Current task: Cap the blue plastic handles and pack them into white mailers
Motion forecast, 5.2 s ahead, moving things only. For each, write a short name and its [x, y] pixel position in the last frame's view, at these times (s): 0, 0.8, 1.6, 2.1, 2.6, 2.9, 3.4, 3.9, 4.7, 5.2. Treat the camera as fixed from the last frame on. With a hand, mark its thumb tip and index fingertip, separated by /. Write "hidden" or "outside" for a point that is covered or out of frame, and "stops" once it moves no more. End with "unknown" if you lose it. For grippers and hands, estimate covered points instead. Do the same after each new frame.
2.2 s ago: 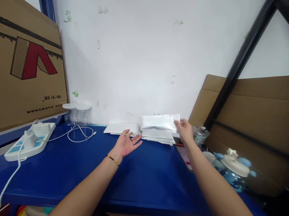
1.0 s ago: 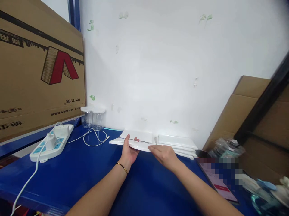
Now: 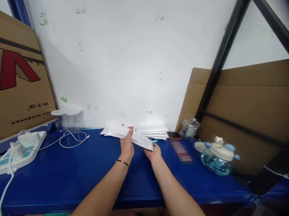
white padded mailer: [131, 136] [114, 127] [95, 143] [82, 154] stops
bunch of blue plastic handles: [154, 142] [144, 152] [142, 151] [144, 151] [145, 150] [143, 151] [142, 148] [143, 150] [140, 150] [140, 150]
left hand: [132, 130]/[125, 125] [120, 121]/[114, 118] unknown
right hand: [151, 142]/[148, 138] [155, 147]/[148, 144] [153, 168]/[150, 162] [152, 157]/[151, 153] [163, 145]/[161, 145] [154, 145]/[151, 142] [147, 158]/[145, 142] [155, 137]/[149, 138] [146, 143]/[146, 145] [150, 145]/[151, 144]

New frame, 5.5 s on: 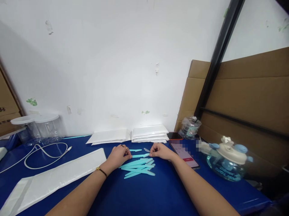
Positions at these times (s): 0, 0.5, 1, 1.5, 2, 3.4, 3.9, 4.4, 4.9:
left hand: [131, 156]/[129, 158] [128, 153]/[127, 154] [134, 163]/[132, 163] [127, 154]/[127, 155] [134, 163]/[131, 164] [127, 156]/[127, 159] [136, 169]/[135, 167] [128, 158]/[128, 160] [136, 170]/[133, 171]
right hand: [150, 155]/[151, 155] [148, 151]/[149, 152] [148, 162]/[148, 160] [151, 153]/[152, 154] [150, 162]/[151, 161] [153, 153]/[152, 153] [151, 166]/[150, 165] [153, 153]/[153, 153] [149, 172]/[149, 169]

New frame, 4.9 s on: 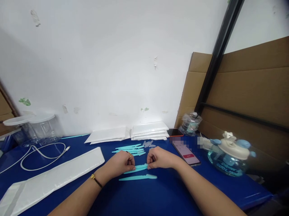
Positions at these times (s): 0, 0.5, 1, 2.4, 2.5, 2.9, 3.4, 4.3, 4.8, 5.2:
left hand: [136, 169]/[133, 169] [134, 160]/[132, 164] [135, 166]/[133, 162] [133, 171]/[131, 169] [130, 167]/[129, 166] [132, 155]/[132, 141] [132, 162]/[132, 160] [135, 166]/[134, 167] [132, 161]/[133, 159] [130, 158]/[131, 158]
right hand: [149, 170]/[150, 167] [148, 162]/[149, 161] [155, 167]/[154, 161] [153, 170]/[153, 167] [156, 164]/[156, 162] [158, 144]/[154, 143] [159, 154]/[156, 156] [149, 165]/[149, 164] [156, 155]/[155, 156] [156, 154]/[155, 154]

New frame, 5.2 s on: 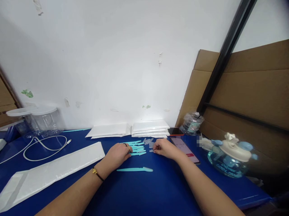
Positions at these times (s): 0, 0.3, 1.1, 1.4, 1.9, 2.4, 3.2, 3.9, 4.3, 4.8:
left hand: [130, 154]/[131, 154] [132, 154]/[129, 157] [134, 158]/[134, 159] [129, 151]/[129, 151] [132, 158]/[131, 157] [133, 157]/[134, 159] [130, 152]/[128, 155] [132, 156]/[132, 158] [127, 150]/[127, 151] [127, 154]/[129, 156]
right hand: [156, 152]/[155, 152] [156, 154]/[155, 155] [150, 156]/[149, 157] [157, 148]/[155, 147] [157, 152]/[155, 154] [148, 157]/[147, 157] [154, 149]/[153, 150] [147, 155]/[146, 156] [157, 142]/[155, 142] [151, 152]/[151, 152]

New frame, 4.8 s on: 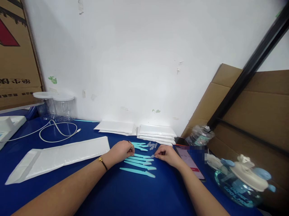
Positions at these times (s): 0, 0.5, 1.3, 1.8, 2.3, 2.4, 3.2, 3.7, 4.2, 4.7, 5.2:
left hand: [132, 154]/[132, 156] [135, 156]/[135, 158] [133, 152]/[133, 152] [135, 154]/[135, 155] [131, 148]/[130, 150] [132, 151]/[131, 152] [134, 152]/[133, 153] [135, 152]/[134, 154] [134, 148]/[136, 147] [136, 151]/[138, 150] [131, 148]/[137, 150]
right hand: [155, 156]/[155, 157] [151, 157]/[151, 157] [154, 155]/[155, 155] [149, 156]/[148, 157] [160, 149]/[156, 150] [159, 151]/[156, 152] [151, 153]/[149, 152] [151, 155]/[149, 154] [155, 148]/[152, 146] [154, 149]/[151, 150] [154, 149]/[151, 150]

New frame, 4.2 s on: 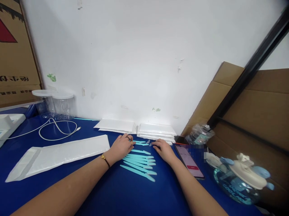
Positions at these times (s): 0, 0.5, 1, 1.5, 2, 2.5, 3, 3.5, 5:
bunch of blue plastic handles: [139, 163] [139, 163] [139, 163] [139, 163] [139, 163] [139, 163] [142, 164] [146, 189] [215, 204]
left hand: [134, 146]/[136, 145] [136, 149]/[138, 149] [131, 146]/[137, 148] [131, 143]/[134, 141] [130, 145]/[134, 144] [131, 144]/[136, 145] [138, 176]/[142, 154] [136, 190]/[140, 182] [120, 180]/[120, 141]
right hand: [155, 146]/[152, 145] [154, 148]/[151, 148] [154, 147]/[151, 148] [152, 143]/[147, 142] [152, 146]/[151, 147] [148, 147]/[146, 147] [145, 176]/[144, 152] [155, 193]/[149, 185] [197, 171]/[194, 179]

